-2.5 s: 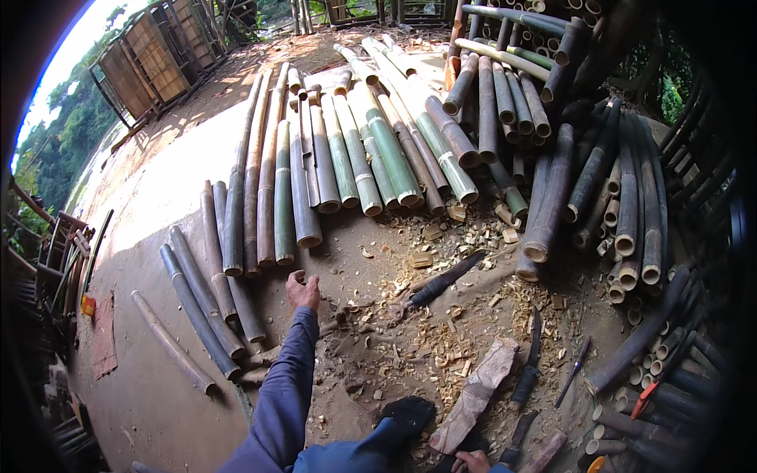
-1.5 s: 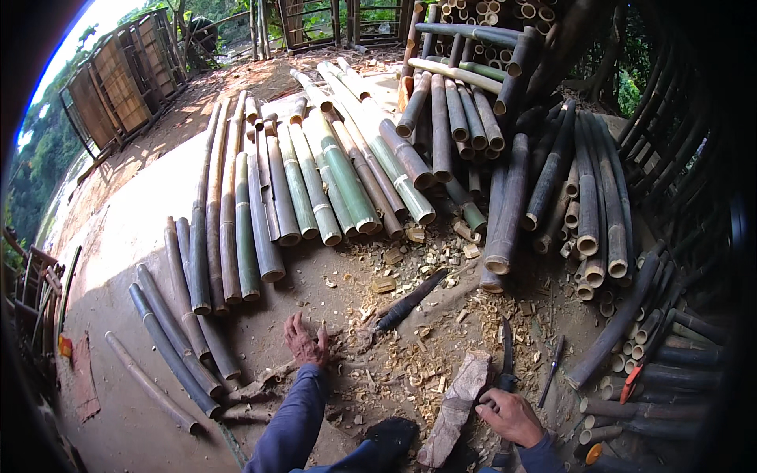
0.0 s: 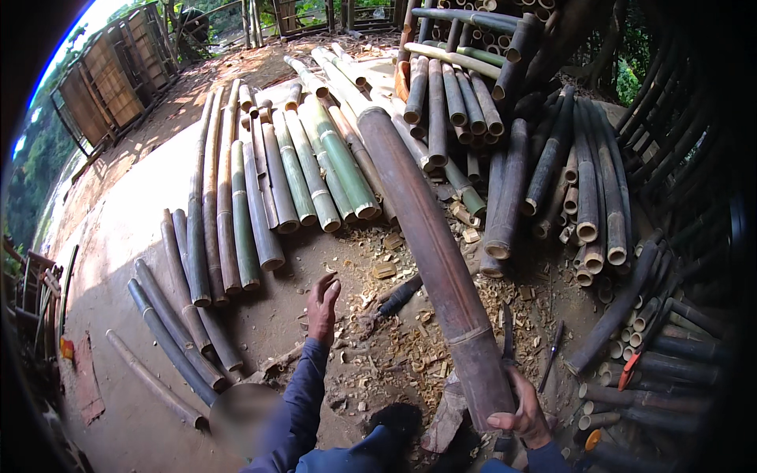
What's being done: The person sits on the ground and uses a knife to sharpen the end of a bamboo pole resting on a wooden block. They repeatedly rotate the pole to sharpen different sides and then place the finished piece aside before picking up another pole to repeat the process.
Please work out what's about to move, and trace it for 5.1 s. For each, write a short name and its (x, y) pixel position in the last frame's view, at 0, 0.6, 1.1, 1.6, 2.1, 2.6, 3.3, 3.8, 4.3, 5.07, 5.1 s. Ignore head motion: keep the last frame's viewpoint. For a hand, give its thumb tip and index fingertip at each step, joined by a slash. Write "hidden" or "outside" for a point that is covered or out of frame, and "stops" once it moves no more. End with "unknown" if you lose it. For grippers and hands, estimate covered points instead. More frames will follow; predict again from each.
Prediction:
reddish-brown bamboo pole: (440, 266) (408, 335) (380, 352) (371, 366) (364, 367) (370, 369) stops
large knife with black-wrapped handle: (509, 343) (498, 357) (514, 381) (479, 401) (474, 390) (477, 395) (484, 398) (480, 393) stops
left hand: (330, 285)/(333, 276) (376, 360)/(382, 322) (358, 370)/(378, 337) (359, 380)/(380, 354) (366, 379)/(375, 362) (372, 378)/(378, 362) (371, 376)/(379, 356) (372, 373)/(383, 356) (368, 385)/(375, 368) (372, 382)/(380, 361) (372, 382)/(380, 361)
right hand: (485, 416)/(487, 365) (489, 374)/(505, 361) (508, 402)/(500, 393) (475, 425)/(488, 408) (474, 420)/(487, 407) stops

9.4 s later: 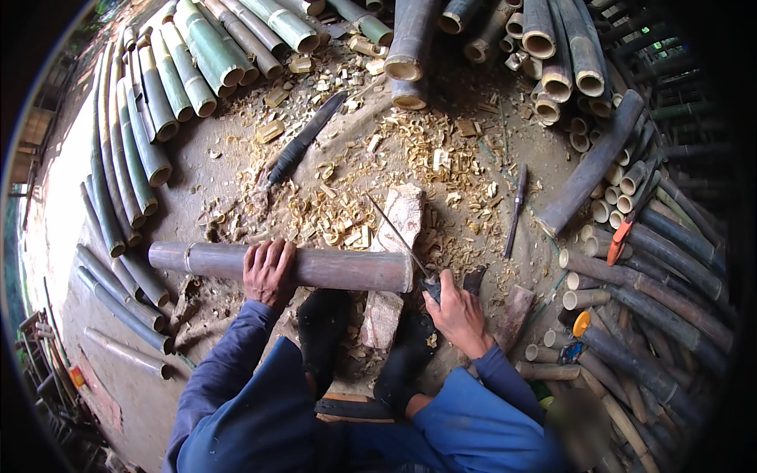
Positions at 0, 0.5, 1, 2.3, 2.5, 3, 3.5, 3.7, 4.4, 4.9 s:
large knife with black-wrapped handle: (420, 267) (427, 271) (430, 284) (423, 265) (424, 270) (433, 269) (427, 278) (424, 270) stops

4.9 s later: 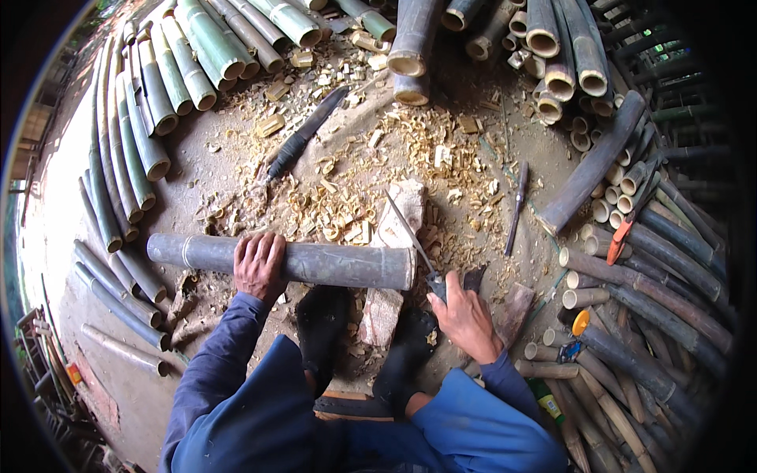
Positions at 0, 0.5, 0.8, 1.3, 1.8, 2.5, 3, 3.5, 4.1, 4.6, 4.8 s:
reddish-brown bamboo pole: (282, 260) (284, 260) (283, 260) (281, 262) (280, 263) (283, 264) (282, 264) (280, 267) (342, 263) (357, 264) (359, 267)
large knife with black-wrapped handle: (429, 266) (429, 266) (427, 263) (421, 263) (426, 259) (428, 265) (429, 269) (431, 270) (496, 250) (463, 249) (490, 241)
left hand: (280, 260)/(278, 235) (285, 277)/(285, 235) (283, 280)/(285, 249) (287, 271)/(284, 244) (286, 272)/(282, 242) (279, 263)/(281, 240) (289, 279)/(283, 242) (288, 279)/(284, 249) (314, 302)/(292, 274) (339, 299)/(314, 274) (339, 299)/(314, 273)
right hand: (427, 293)/(446, 286) (429, 299)/(447, 292) (428, 291)/(444, 284) (422, 292)/(440, 284) (430, 298)/(448, 288) (432, 295)/(448, 288) (433, 298)/(450, 293) (431, 300)/(448, 293) (471, 278)/(492, 264) (450, 281)/(472, 267) (466, 266)/(485, 256)

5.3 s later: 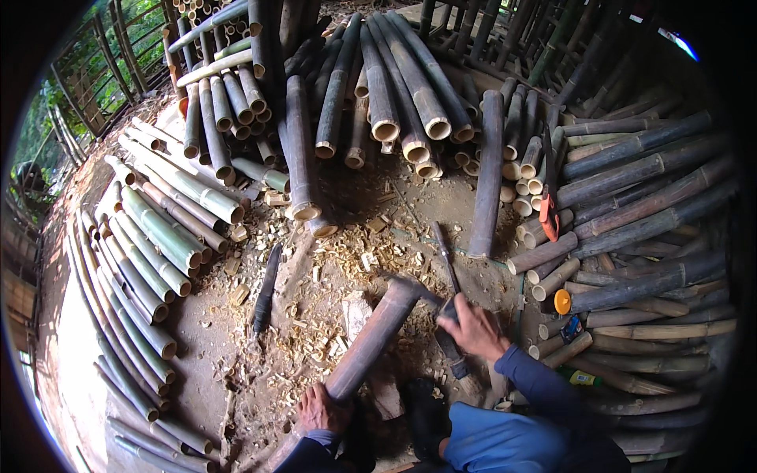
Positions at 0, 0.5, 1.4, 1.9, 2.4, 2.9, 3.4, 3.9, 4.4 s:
reddish-brown bamboo pole: (350, 370) (357, 315) (529, 197) (522, 196) stops
large knife with black-wrapped handle: (438, 302) (421, 286) (424, 289) (424, 289) (424, 289) (412, 284) (410, 253) stops
notched wooden block: (373, 356) (373, 356) (373, 356) (373, 356) (373, 356) (370, 347) (344, 300) (337, 305) (337, 305)
grey bamboo pole: (309, 183) (309, 183) (309, 183) (309, 183) (309, 183) (309, 183) (309, 183) (309, 183) (316, 165)
left hand: (354, 396)/(327, 391) (350, 383)/(318, 363) (362, 403)/(361, 397) (353, 396)/(351, 396) (365, 449)/(355, 438) (405, 374)/(363, 362) (342, 335)/(329, 298) (359, 367)/(341, 346) (365, 406)/(356, 394)
right hand: (450, 312)/(463, 296) (417, 312)/(437, 292) (524, 217)/(540, 217) (424, 385)/(420, 382) (439, 370)/(441, 367) (419, 311)/(433, 291) (419, 289)/(431, 269) (420, 282)/(431, 260) (321, 230)/(347, 211)

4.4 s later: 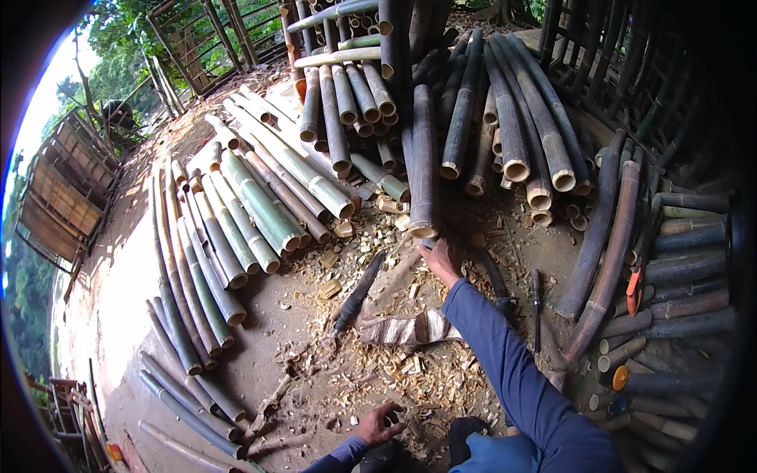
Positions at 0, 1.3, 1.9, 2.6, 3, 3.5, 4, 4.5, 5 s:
grey bamboo pole: (416, 183) (456, 263) (433, 303) (400, 351) (396, 335) (395, 335) (408, 355) (418, 374) (422, 393)
left hand: (401, 426)/(396, 411) (398, 321)/(373, 278) (415, 369)/(413, 323) (406, 335)/(404, 327) (397, 319)/(393, 306) (404, 333)/(390, 316) (399, 357)/(411, 342) (430, 380)/(425, 363) (419, 380)/(401, 355)
right hand: (406, 247)/(434, 235) (518, 336)/(507, 332) (510, 331)/(490, 338) outside outside outside/(416, 469) (461, 409)/(457, 395) (450, 413)/(452, 399) (418, 418)/(439, 392)

